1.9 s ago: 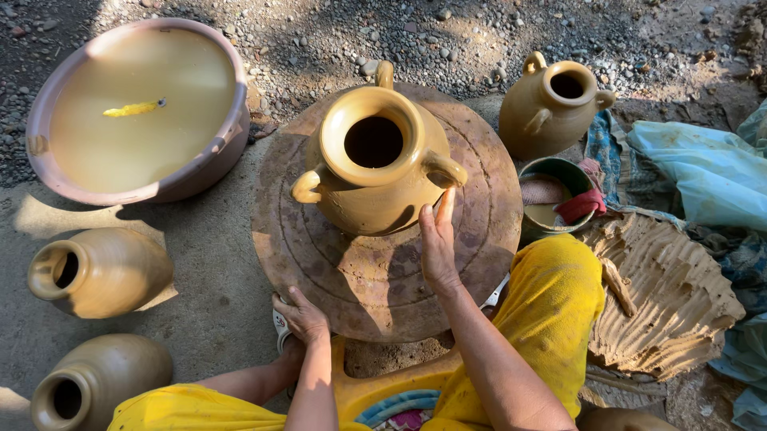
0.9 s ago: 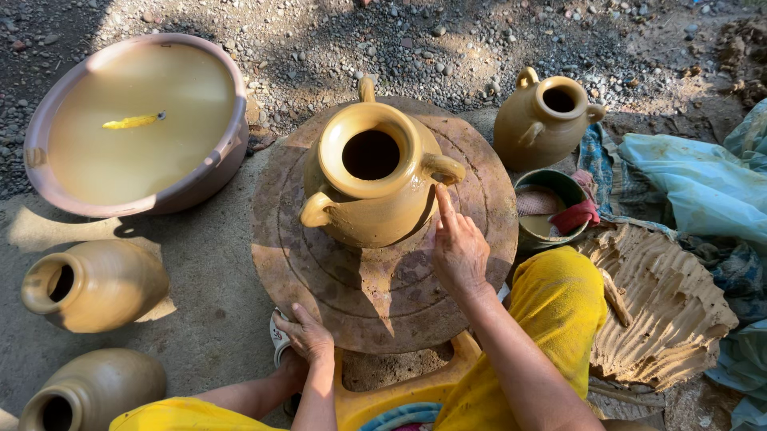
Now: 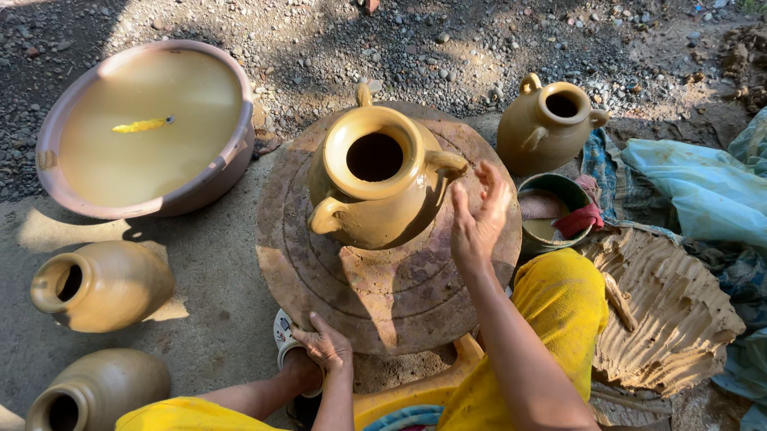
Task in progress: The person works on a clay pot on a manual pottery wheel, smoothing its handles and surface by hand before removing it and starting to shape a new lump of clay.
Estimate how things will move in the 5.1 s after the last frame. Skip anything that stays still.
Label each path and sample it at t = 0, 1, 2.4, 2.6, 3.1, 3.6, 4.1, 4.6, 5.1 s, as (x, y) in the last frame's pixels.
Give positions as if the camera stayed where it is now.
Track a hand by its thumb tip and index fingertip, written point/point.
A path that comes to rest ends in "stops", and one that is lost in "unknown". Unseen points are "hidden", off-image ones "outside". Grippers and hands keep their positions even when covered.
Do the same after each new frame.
right hand: (458, 183)/(485, 161) (469, 172)/(460, 168) (461, 174)/(466, 154) (450, 181)/(455, 166) (451, 188)/(470, 168) (453, 181)/(463, 155) (454, 200)/(454, 185) (448, 188)/(448, 168) (441, 183)/(476, 149)

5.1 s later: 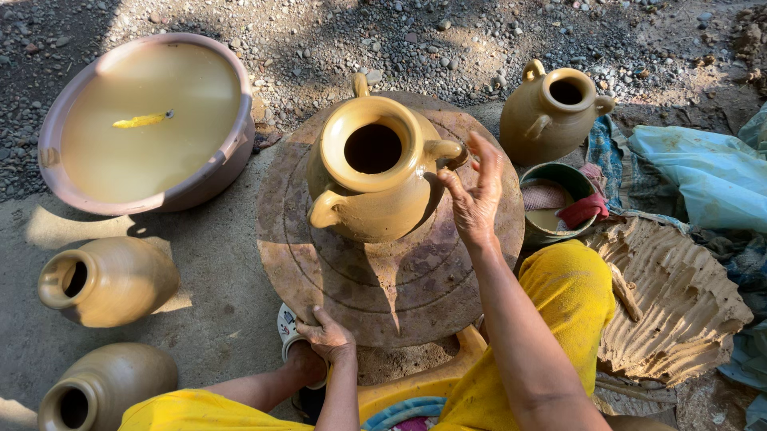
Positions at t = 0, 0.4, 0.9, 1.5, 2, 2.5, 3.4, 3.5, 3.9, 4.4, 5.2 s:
left hand: (316, 308)/(299, 315) (315, 307)/(299, 314) (315, 307)/(298, 316) (313, 306)/(297, 313) (314, 307)/(296, 314) (311, 310)/(293, 317) (315, 307)/(298, 315) (315, 309)/(299, 317) (313, 307)/(297, 314) (293, 281)/(281, 285) (296, 297)/(299, 309)
right hand: (436, 173)/(472, 136) (438, 158)/(452, 137) (454, 163)/(461, 146) (428, 155)/(428, 143) (452, 170)/(446, 160) (449, 177)/(469, 157) (459, 160)/(463, 139) (457, 166)/(463, 147) (460, 177)/(474, 153) (459, 202)/(464, 176) (443, 234)/(448, 219)

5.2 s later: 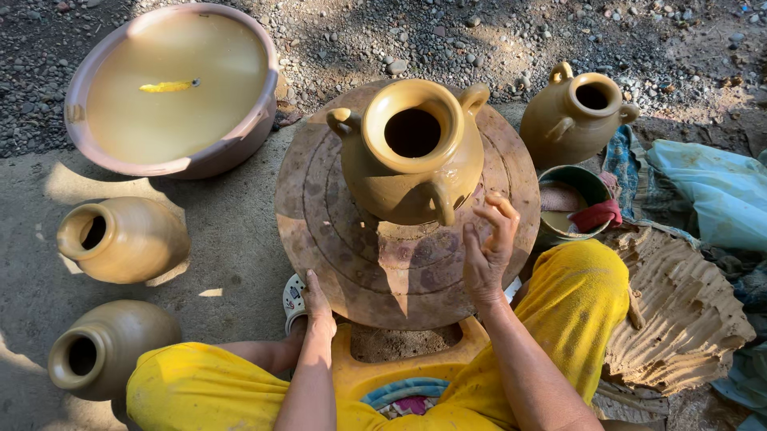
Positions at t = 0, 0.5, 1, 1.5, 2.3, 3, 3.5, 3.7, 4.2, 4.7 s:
three-handled wet clay pot: (412, 152) (414, 151) (410, 156) (403, 155) (394, 163) stops
left hand: (309, 272)/(310, 285) (306, 267)/(314, 269) (311, 275)/(308, 282) (312, 284)/(295, 288) (304, 285)/(290, 283) (315, 286)/(293, 290) (321, 287)/(300, 290) stops
right hand: (467, 224)/(474, 210) (442, 223)/(433, 183) (427, 240)/(444, 201) (430, 274)/(424, 266) (363, 236)/(368, 186) (381, 237)/(386, 186) (371, 248)/(389, 195) (374, 245)/(392, 197) (389, 257)/(392, 220) (425, 242)/(399, 214)

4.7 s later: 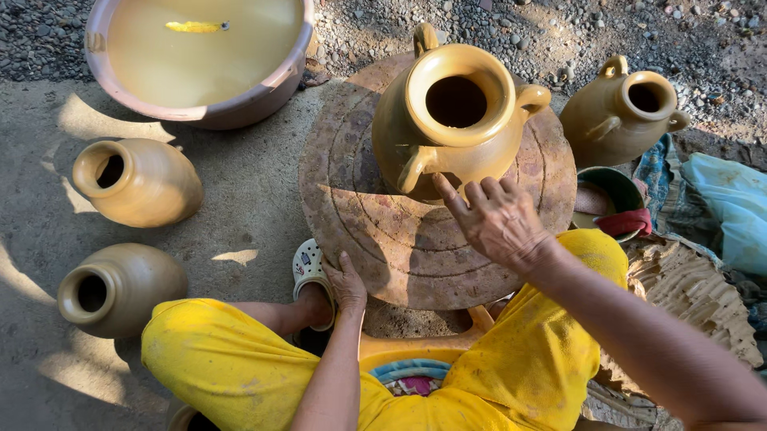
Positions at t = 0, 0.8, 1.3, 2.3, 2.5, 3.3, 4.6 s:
right hand: (464, 207)/(444, 176) (411, 175)/(507, 147) (414, 170)/(511, 146) (435, 189)/(465, 156) (414, 227)/(431, 171) (431, 216)/(438, 165) (454, 183)/(428, 167)

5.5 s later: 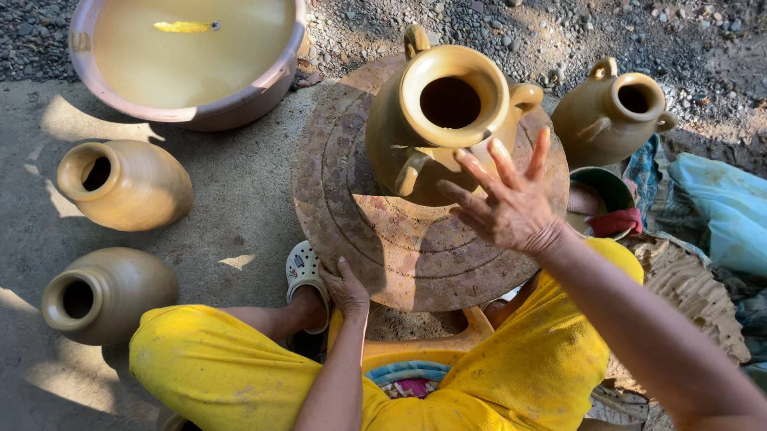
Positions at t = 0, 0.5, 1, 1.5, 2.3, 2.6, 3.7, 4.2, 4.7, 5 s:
three-handled wet clay pot: (443, 123) (443, 123) (433, 118) (436, 119) (440, 113) (435, 119) (433, 135) (434, 136) (433, 136) (428, 134)
left hand: (341, 257)/(319, 258) (342, 258)/(321, 258) (341, 261)/(326, 263) (347, 266)/(335, 271) (382, 277)/(368, 276) (419, 295)/(423, 301) (451, 342)/(438, 318) (414, 287)/(401, 282) stops
right hand: (449, 211)/(436, 181) (419, 205)/(425, 165) (398, 213)/(421, 162) (426, 200)/(432, 161) (450, 199)/(453, 170) (443, 224)/(459, 187) (425, 246)/(462, 202) (369, 222)/(385, 158) (381, 203)/(391, 144) (386, 213)/(399, 157)

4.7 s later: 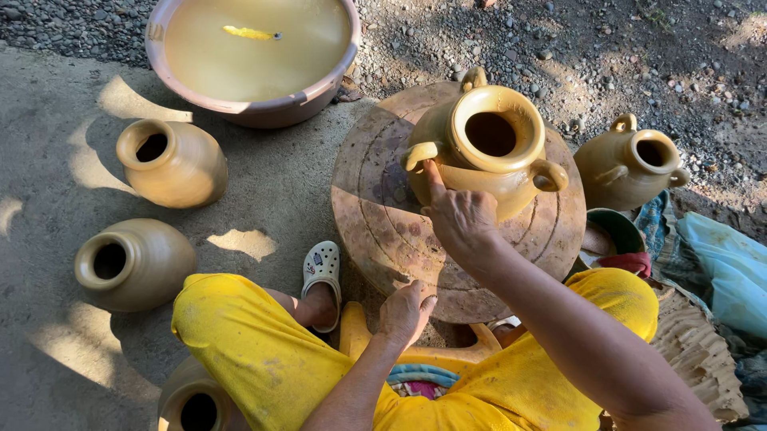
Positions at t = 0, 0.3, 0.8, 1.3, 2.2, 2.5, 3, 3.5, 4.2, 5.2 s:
left hand: (434, 298)/(420, 289) (433, 300)/(418, 292) (433, 304)/(417, 297) (435, 308)/(418, 298) (439, 314)/(427, 297) (441, 314)/(431, 299) (438, 314)/(427, 302) (438, 315)/(426, 306) (445, 320)/(434, 306) (463, 337)/(457, 321)
right hand: (419, 211)/(436, 158) (425, 219)/(444, 169) (428, 237)/(448, 177) (429, 254)/(450, 206) (446, 203)/(528, 181) (449, 199)/(543, 177) (484, 191)/(566, 175) (472, 171)/(571, 156) (472, 177)/(483, 158) (493, 189)/(532, 123)

